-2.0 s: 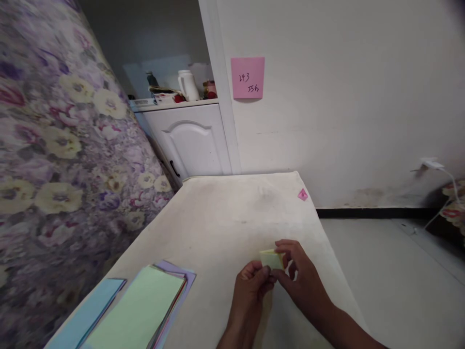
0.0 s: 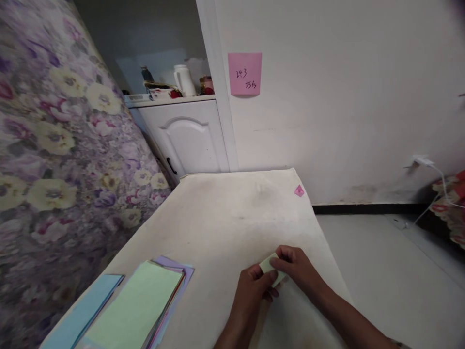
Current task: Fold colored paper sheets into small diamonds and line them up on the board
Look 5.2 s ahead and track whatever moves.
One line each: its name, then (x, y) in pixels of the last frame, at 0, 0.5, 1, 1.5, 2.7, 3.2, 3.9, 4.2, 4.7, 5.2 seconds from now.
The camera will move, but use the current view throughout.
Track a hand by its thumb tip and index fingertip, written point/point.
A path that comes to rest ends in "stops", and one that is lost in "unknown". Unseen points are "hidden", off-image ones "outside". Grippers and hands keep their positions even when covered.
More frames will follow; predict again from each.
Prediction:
small folded yellow-green paper: (272, 268) (266, 260) (265, 260) (263, 262) (264, 262) (262, 264) (260, 261) (262, 264) (259, 264) (263, 262)
left hand: (278, 270)/(280, 274) (271, 265)/(273, 272) (271, 264)/(272, 274) (268, 266)/(270, 270) (261, 260)/(266, 273) (264, 265)/(265, 271) (263, 263)/(264, 266) (268, 266)/(267, 269) (266, 267)/(265, 271) (260, 259)/(263, 269)
right hand: (272, 259)/(279, 268) (276, 260)/(274, 250) (273, 263)/(273, 260) (269, 264)/(267, 266) (270, 266)/(267, 249) (272, 270)/(265, 261) (268, 273)/(267, 266) (271, 281)/(264, 267) (267, 271)/(265, 269) (266, 261)/(273, 268)

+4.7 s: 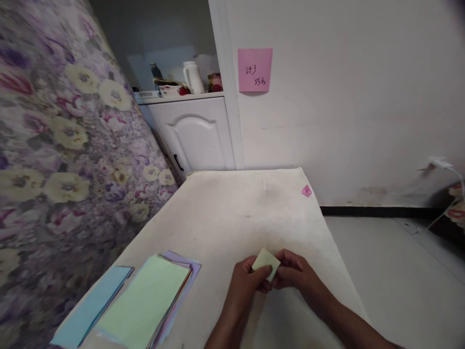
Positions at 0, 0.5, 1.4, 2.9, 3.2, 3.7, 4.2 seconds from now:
left hand: (274, 266)/(272, 271) (269, 258)/(271, 268) (269, 261)/(271, 260) (279, 267)/(278, 270) (275, 265)/(274, 266) stops
right hand: (275, 270)/(273, 268) (274, 260)/(281, 267) (273, 272)/(276, 267) (274, 262)/(278, 268) (274, 261)/(278, 267) (277, 267)/(273, 258) (273, 264)/(269, 256)

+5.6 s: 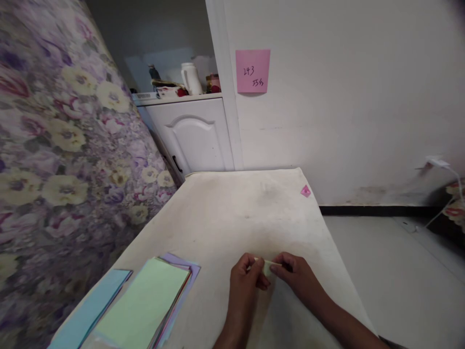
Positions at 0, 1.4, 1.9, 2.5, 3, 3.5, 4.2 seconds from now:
left hand: (262, 258)/(261, 269) (273, 269)/(269, 274) (274, 267)/(273, 255) (271, 264)/(269, 269) (277, 267)/(274, 272) stops
right hand: (273, 266)/(278, 273) (277, 270)/(273, 274) (276, 264)/(279, 273) (276, 269)/(270, 260) (277, 263)/(282, 267) (276, 264)/(283, 269) (276, 266)/(278, 265)

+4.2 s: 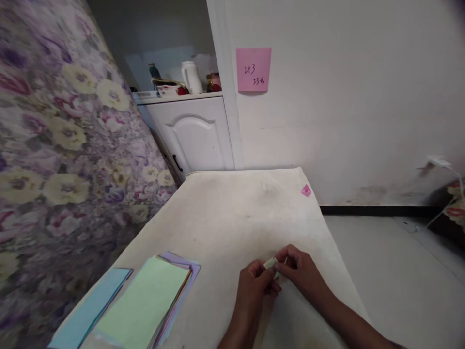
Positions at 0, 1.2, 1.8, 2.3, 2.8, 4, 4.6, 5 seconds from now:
left hand: (277, 268)/(274, 274) (268, 260)/(271, 267) (274, 266)/(273, 271) (277, 271)/(276, 276) (277, 271)/(271, 265) (270, 274)/(270, 274) (263, 259)/(265, 262) (267, 261)/(266, 265)
right hand: (277, 265)/(278, 264) (278, 272)/(269, 273) (273, 267)/(277, 268) (274, 261)/(280, 269) (276, 260)/(278, 266) (275, 275)/(274, 272) (274, 264)/(275, 268) (274, 265)/(274, 266)

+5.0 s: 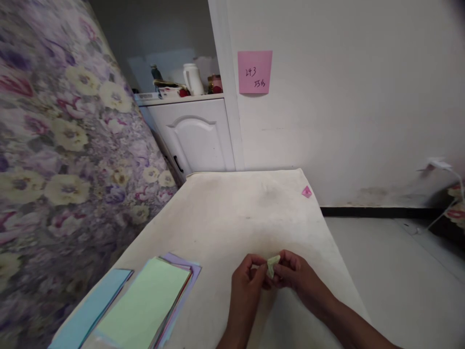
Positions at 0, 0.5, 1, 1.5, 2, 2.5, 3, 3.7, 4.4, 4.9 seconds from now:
small folded yellow-green paper: (272, 265) (275, 271) (273, 271) (274, 272) (273, 272) (266, 271) (266, 274) (267, 271) (267, 275) (266, 276)
left hand: (268, 263)/(268, 267) (270, 270)/(272, 275) (268, 270)/(271, 271) (266, 270)/(271, 272) (266, 269)/(269, 272) (266, 268)/(267, 274) (263, 270)/(266, 276) (258, 274)/(262, 270) (258, 267)/(262, 269) (264, 277)/(268, 271)
right hand: (275, 267)/(275, 267) (278, 275)/(279, 277) (274, 273)/(277, 278) (275, 273)/(278, 279) (275, 273)/(270, 272) (274, 277)/(264, 268) (275, 280)/(263, 270) (275, 278)/(270, 280) (274, 274)/(271, 277) (276, 276)/(272, 281)

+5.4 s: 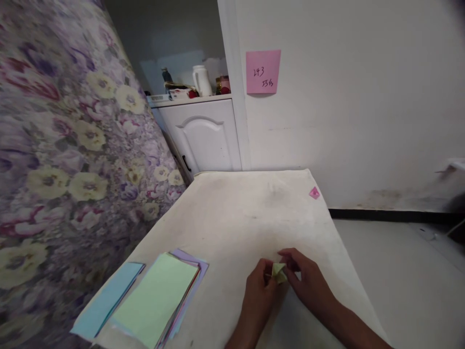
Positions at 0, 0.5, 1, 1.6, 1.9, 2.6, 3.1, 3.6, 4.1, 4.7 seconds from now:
small folded yellow-green paper: (279, 272) (281, 275) (281, 270) (277, 264) (277, 263) (278, 265) (277, 270) (277, 272) (277, 274) (282, 274)
left hand: (278, 274)/(281, 271) (276, 277)/(285, 277) (277, 272)/(281, 268) (276, 268)/(279, 264) (275, 268)/(275, 255) (272, 269)/(280, 268) (269, 270)/(276, 272) (271, 268)/(275, 274) (264, 257)/(269, 262) (267, 259)/(271, 268)
right hand: (289, 270)/(280, 256) (290, 269)/(279, 254) (288, 266)/(286, 267) (287, 273)/(283, 273) (289, 271)/(285, 274) (289, 271)/(285, 275) (286, 271)/(285, 278) (281, 267)/(281, 277) (285, 269)/(284, 274) (295, 261)/(290, 257)

